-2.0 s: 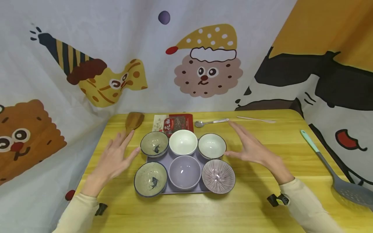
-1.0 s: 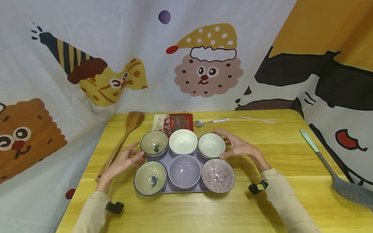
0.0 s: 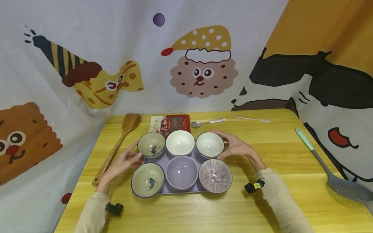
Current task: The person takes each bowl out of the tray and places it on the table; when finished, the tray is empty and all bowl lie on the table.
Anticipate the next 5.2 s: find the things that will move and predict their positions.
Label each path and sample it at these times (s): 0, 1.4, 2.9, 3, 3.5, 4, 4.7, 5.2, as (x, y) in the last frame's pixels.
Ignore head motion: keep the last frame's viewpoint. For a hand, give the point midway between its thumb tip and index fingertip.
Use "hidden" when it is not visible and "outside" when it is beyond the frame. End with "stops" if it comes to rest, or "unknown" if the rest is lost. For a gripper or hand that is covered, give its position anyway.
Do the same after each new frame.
white bowl with dark rim: (210, 145) (266, 134) (288, 133) stops
beige bowl with blue fish: (152, 145) (159, 146) (165, 146) stops
left hand: (140, 148) (147, 148) (146, 151) stops
right hand: (215, 145) (272, 137) (295, 135) (295, 135) (299, 131) (284, 129) (248, 148) (226, 168)

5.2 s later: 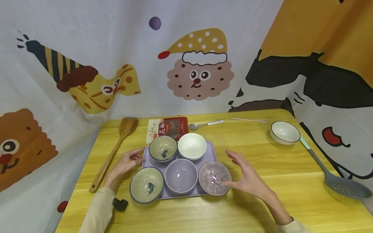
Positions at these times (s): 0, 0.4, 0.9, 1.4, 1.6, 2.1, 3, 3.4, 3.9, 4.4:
pink striped bowl: (215, 179) (215, 178) (218, 175) (236, 162) (246, 159) (269, 157) (300, 160) stops
right hand: (225, 169) (219, 182) (220, 178) (239, 165) (249, 162) (273, 160) (306, 162) (308, 161) (292, 138) (241, 129)

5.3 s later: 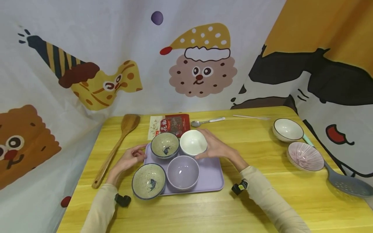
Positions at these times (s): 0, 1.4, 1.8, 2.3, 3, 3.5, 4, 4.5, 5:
plain white bowl: (194, 143) (230, 126) (242, 125) (254, 127) (258, 129) stops
right hand: (196, 144) (234, 128) (246, 127) (257, 128) (262, 129) (255, 128) (224, 142) (196, 166) (189, 174)

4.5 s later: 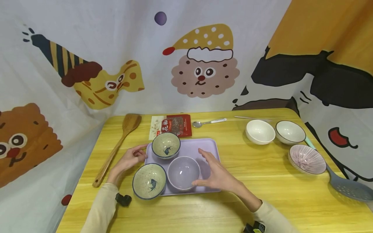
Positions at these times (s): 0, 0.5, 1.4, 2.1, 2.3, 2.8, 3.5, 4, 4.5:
purple bowl: (184, 173) (184, 173) (191, 169) (209, 162) (215, 162) (237, 162) (262, 162) (272, 160) (273, 159)
right hand: (197, 167) (190, 174) (194, 170) (213, 164) (220, 164) (242, 163) (267, 164) (276, 162) (279, 161)

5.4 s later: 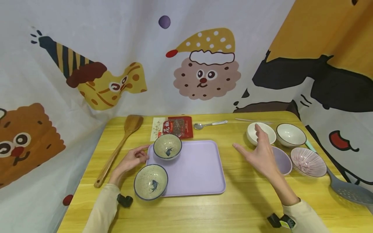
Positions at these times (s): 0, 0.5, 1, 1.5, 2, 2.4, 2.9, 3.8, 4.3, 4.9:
beige bowl with blue fish: (167, 147) (167, 147) (167, 147) (167, 147) (167, 146) (174, 144) (193, 133) (226, 127) (229, 130) (229, 131)
right hand: (248, 135) (215, 129) (186, 135) (172, 145) (170, 146) (177, 144) (196, 134) (229, 128) (233, 131) (232, 129)

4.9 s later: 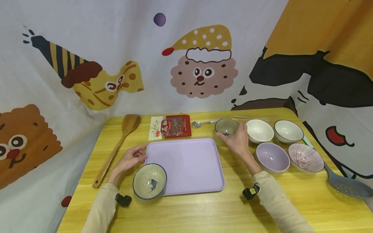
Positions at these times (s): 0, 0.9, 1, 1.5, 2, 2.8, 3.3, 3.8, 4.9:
beige bowl with blue fish: (150, 181) (150, 181) (150, 181) (150, 181) (149, 182) (153, 177) (163, 169) (180, 157) (222, 156)
right hand: (230, 127) (192, 137) (185, 145) (159, 177) (152, 181) (156, 177) (166, 169) (184, 159) (225, 157)

